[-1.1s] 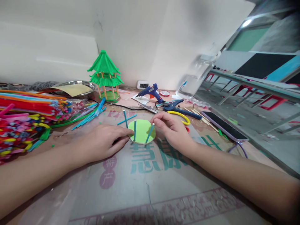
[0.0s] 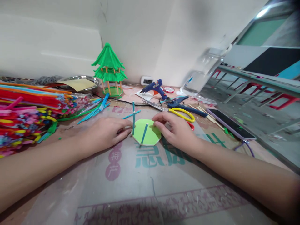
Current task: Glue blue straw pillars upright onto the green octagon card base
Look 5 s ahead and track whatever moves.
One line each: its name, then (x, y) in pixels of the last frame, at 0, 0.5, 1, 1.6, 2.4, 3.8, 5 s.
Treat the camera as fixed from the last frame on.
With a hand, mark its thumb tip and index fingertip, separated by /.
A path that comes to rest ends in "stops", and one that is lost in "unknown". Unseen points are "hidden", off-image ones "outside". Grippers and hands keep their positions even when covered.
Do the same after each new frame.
green octagon card base with blue straw pillars: (146, 132) (142, 125) stops
left hand: (128, 130)/(127, 134) (129, 131)/(130, 133) (126, 131)/(127, 132) (134, 139)/(134, 140) (134, 142)/(137, 141) (136, 141)/(137, 141) (121, 130)/(122, 139)

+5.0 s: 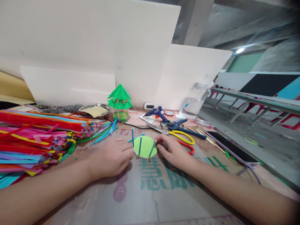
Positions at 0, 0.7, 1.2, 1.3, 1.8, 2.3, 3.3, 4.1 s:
left hand: (128, 151)/(129, 160) (134, 153)/(137, 152) stops
right hand: (159, 146)/(155, 144) (160, 145)/(156, 144) (157, 141)/(156, 143) (156, 142)/(155, 145) (148, 155)/(153, 153) (149, 153)/(153, 155) (156, 154)/(149, 142) (149, 154)/(151, 156)

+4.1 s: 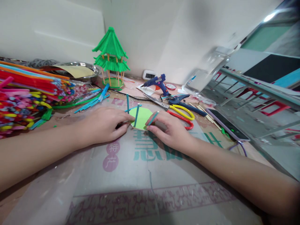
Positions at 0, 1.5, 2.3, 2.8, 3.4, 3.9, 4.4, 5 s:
left hand: (127, 125)/(132, 124) (128, 125)/(131, 127) (127, 124)/(131, 126) (127, 125)/(131, 125) (128, 125)/(130, 125) (127, 125)/(127, 127) (128, 124)/(127, 127) (127, 125)/(130, 126)
right hand: (147, 126)/(148, 128) (157, 124)/(153, 106) (146, 125)/(149, 129) (146, 125)/(149, 129) (151, 120)/(149, 117) (146, 128)/(147, 126) (145, 127)/(146, 129) (153, 126)/(149, 106)

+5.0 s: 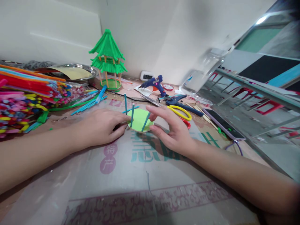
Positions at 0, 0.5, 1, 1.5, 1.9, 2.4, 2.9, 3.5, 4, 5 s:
right hand: (150, 127)/(145, 107) (142, 128)/(144, 129) (142, 128)/(142, 130) (148, 126)/(144, 107) (147, 127)/(143, 113) (141, 128)/(143, 131) (141, 129)/(143, 131) (143, 126)/(145, 125) (142, 128)/(142, 130) (151, 127)/(145, 109)

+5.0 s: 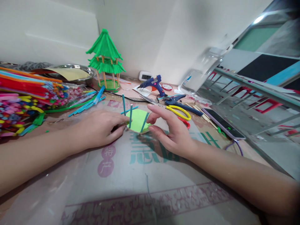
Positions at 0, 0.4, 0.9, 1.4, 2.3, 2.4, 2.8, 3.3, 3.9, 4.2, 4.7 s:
left hand: (123, 127)/(124, 129) (123, 127)/(124, 129) (124, 127)/(125, 129) (130, 132)/(121, 131) (128, 131)/(119, 132) (128, 130)/(119, 131) (127, 128)/(117, 130) (127, 130)/(124, 131) (128, 131)/(127, 132) (128, 131)/(130, 131) (130, 127)/(133, 126)
right hand: (150, 128)/(143, 110) (150, 127)/(144, 108) (141, 130)/(139, 124) (141, 130)/(140, 124) (137, 143)/(137, 114) (138, 138)/(137, 114) (140, 134)/(138, 118) (139, 133)/(138, 123) (139, 133)/(141, 134) (139, 133)/(142, 135) (146, 124)/(141, 110)

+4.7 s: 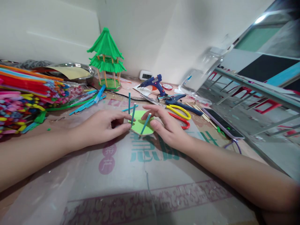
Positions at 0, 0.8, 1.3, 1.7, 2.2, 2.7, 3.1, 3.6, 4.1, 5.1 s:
green octagon card base with blue straw pillars: (142, 122) (143, 123) (142, 124) (140, 125) (141, 125) (141, 125) (140, 123) (141, 123) (140, 123) (137, 117)
left hand: (130, 126)/(133, 124) (133, 126)/(131, 130) (124, 110)/(122, 116) (124, 112)/(125, 113) (128, 115)/(124, 118) (128, 115)/(125, 118) (121, 104)/(118, 108) (129, 121)/(126, 122) (131, 123)/(125, 126) (130, 124)/(129, 123)
right hand: (147, 122)/(141, 108) (154, 131)/(142, 113) (152, 118)/(145, 108) (149, 116)/(144, 109) (148, 116)/(144, 109) (148, 117)/(144, 110) (148, 117)/(144, 110) (148, 118)/(144, 110) (148, 118)/(144, 110) (145, 124)/(141, 116)

